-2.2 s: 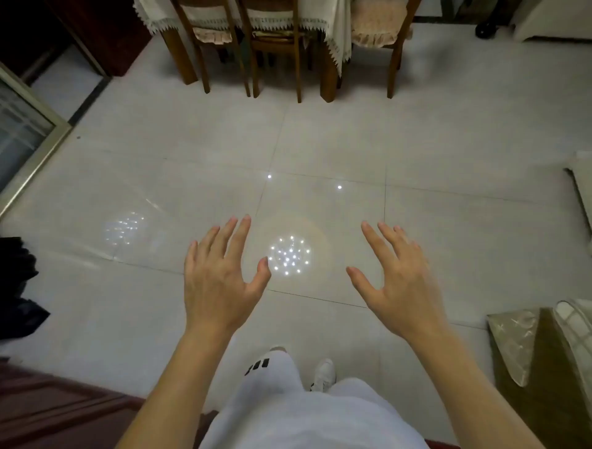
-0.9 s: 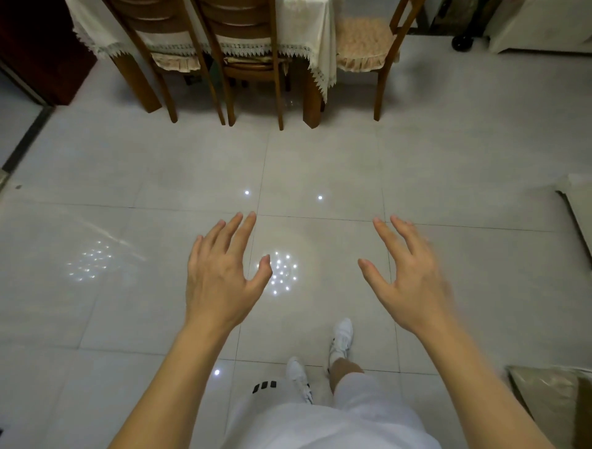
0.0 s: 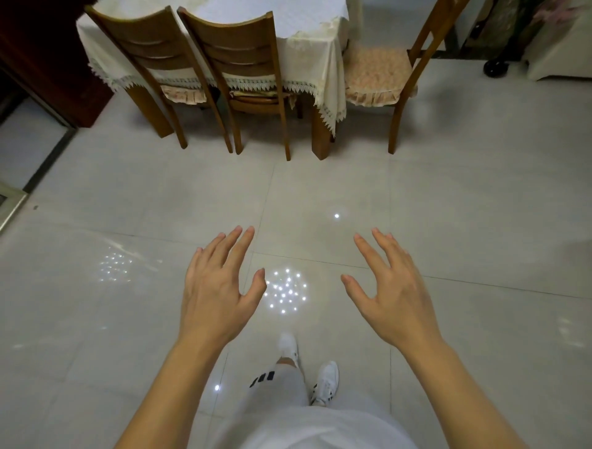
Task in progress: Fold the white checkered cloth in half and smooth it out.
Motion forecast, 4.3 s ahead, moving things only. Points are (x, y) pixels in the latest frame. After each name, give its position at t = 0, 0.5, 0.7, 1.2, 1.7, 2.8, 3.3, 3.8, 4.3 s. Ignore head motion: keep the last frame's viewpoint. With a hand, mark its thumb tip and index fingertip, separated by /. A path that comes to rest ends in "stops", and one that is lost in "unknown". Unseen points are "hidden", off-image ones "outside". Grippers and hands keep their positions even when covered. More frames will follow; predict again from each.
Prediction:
left hand: (258, 271)/(248, 230) (267, 173)/(261, 147) (261, 128)/(255, 108) (257, 89)/(254, 75) (300, 43)/(295, 30) outside outside outside outside
right hand: (349, 277)/(359, 236) (335, 183)/(347, 159) (323, 143)/(337, 122) (311, 104)/(326, 91) (347, 59)/(357, 51) outside outside outside outside

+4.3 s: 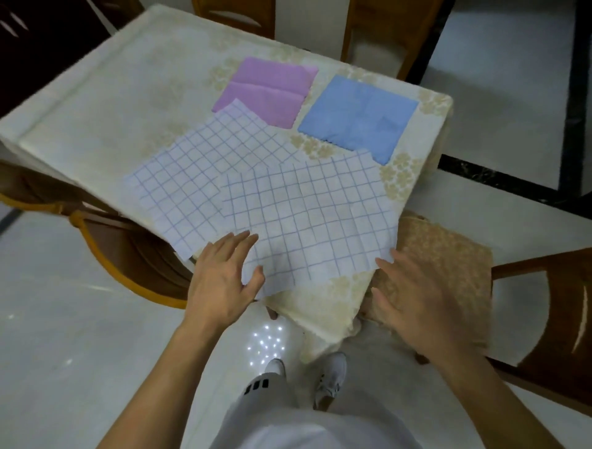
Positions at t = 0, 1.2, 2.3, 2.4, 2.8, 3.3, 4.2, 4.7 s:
left hand: (261, 266)/(253, 239) (293, 288)/(287, 277) (282, 285)/(278, 270) (285, 281)/(283, 271) (281, 275)/(277, 271) (250, 292)/(250, 278) (219, 266)/(218, 262) (220, 198)/(217, 197)
right hand: (377, 290)/(381, 264) (364, 266)/(363, 266) (360, 262)/(365, 258) (352, 264)/(359, 259) (359, 257)/(360, 257) (386, 259)/(381, 260) (399, 247)/(397, 247) (377, 176)/(379, 182)

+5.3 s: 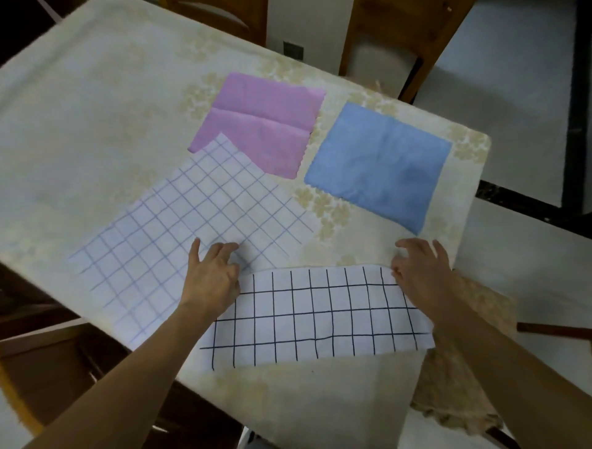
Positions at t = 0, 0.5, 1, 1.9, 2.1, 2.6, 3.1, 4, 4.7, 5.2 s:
white cloth with black checks: (314, 314) (318, 315) (314, 317) (313, 322) (313, 326) (310, 322) (310, 320) (311, 329) (317, 327) (300, 320)
left hand: (227, 287)/(224, 285) (258, 344)/(256, 329) (257, 368)/(253, 345) (250, 362)/(244, 350) (263, 377)/(254, 350) (288, 316)/(277, 281) (275, 320)/(258, 283) (210, 351)/(177, 344) (195, 360)/(176, 365) (197, 361)/(188, 364)
right hand: (402, 277)/(400, 273) (392, 311)/(392, 311) (387, 346)/(391, 352) (388, 344)/(390, 355) (380, 355)/(384, 354) (325, 311)/(336, 275) (356, 306)/(375, 271) (327, 293)/(314, 265) (212, 305)/(200, 308) (210, 316)/(191, 316)

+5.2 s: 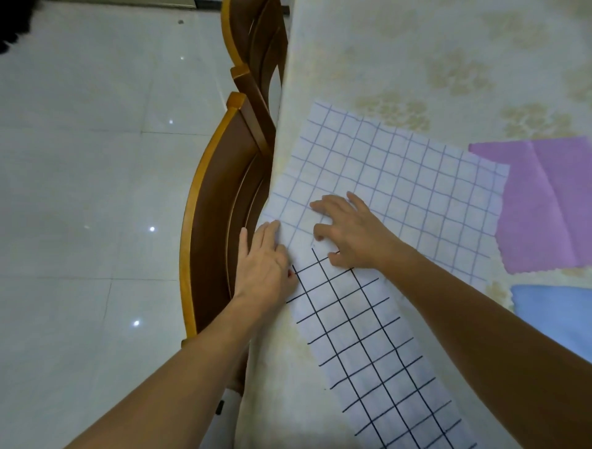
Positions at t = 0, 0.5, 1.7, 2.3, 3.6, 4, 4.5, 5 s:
white cloth with black checks: (377, 358) (373, 359) (404, 438) (389, 421) (388, 405) stops
left hand: (294, 269)/(285, 260) (288, 275)/(279, 262) (349, 397)/(340, 408) outside (386, 382)/(403, 336) (386, 389)/(411, 347) (370, 408)/(401, 368) (363, 413)/(397, 375)
right hand: (331, 256)/(323, 239) (324, 250)/(328, 249) (433, 361)/(439, 372) outside (387, 397)/(421, 365) (385, 407)/(432, 380) (358, 436)/(408, 415) (354, 444)/(404, 421)

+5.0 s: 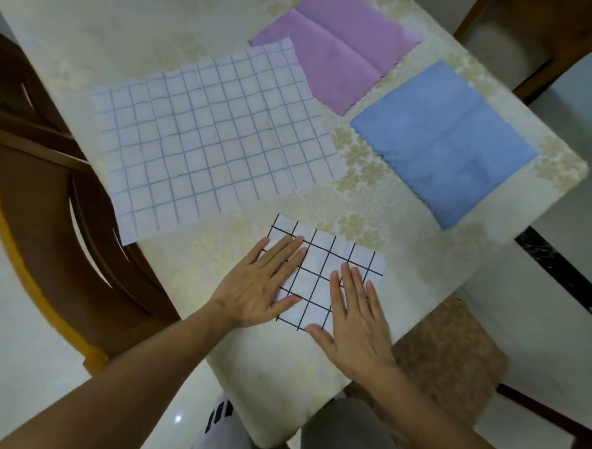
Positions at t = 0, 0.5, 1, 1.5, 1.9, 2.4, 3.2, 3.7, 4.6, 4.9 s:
white cloth with black checks: (319, 277) (313, 286) (317, 288) (313, 285) (303, 281) (213, 205) (286, 285) (299, 293) (298, 270) (293, 270)
left hand: (299, 295)/(302, 247) (253, 280)/(235, 266) (250, 283)/(233, 274) (247, 282)/(230, 274) (235, 275)/(225, 275) (149, 199)/(139, 203) (276, 361)/(267, 357) (269, 324)/(262, 325) (254, 273)/(244, 251) (285, 279)/(268, 242)
right hand: (310, 322)/(337, 275) (295, 228)/(279, 222) (273, 243)/(266, 241) (262, 241)/(266, 241) (265, 233)/(270, 232) (226, 145)/(236, 145) (342, 313)/(344, 312) (344, 293)/(349, 292) (318, 242)/(317, 228) (300, 269)/(301, 231)

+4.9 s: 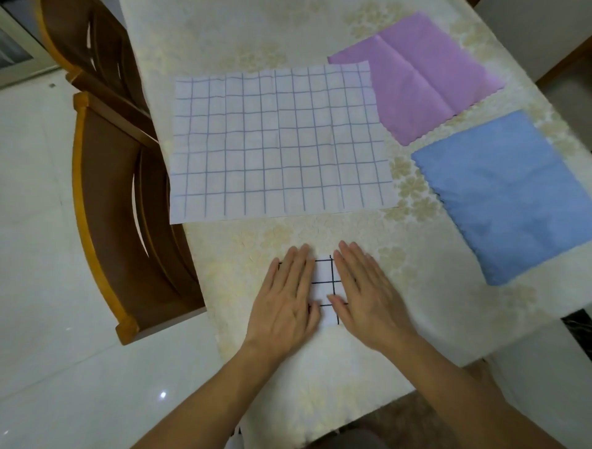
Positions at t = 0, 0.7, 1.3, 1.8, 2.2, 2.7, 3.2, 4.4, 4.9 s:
white cloth with black checks: (326, 290) (321, 290) (326, 291) (328, 292) (330, 289) (332, 287) (352, 300) outside outside
left hand: (316, 297)/(307, 255) (304, 301)/(284, 260) (276, 303)/(270, 302) (284, 296)/(278, 300) (289, 290)/(286, 296) (280, 279)/(292, 288) (285, 277)/(291, 295) outside outside
right hand: (333, 290)/(341, 253) (327, 295)/(343, 250) (370, 283)/(384, 278) (367, 285)/(377, 302) (370, 287)/(371, 298) (374, 267)/(372, 286) (410, 280)/(431, 317) (112, 413)/(137, 432) outside

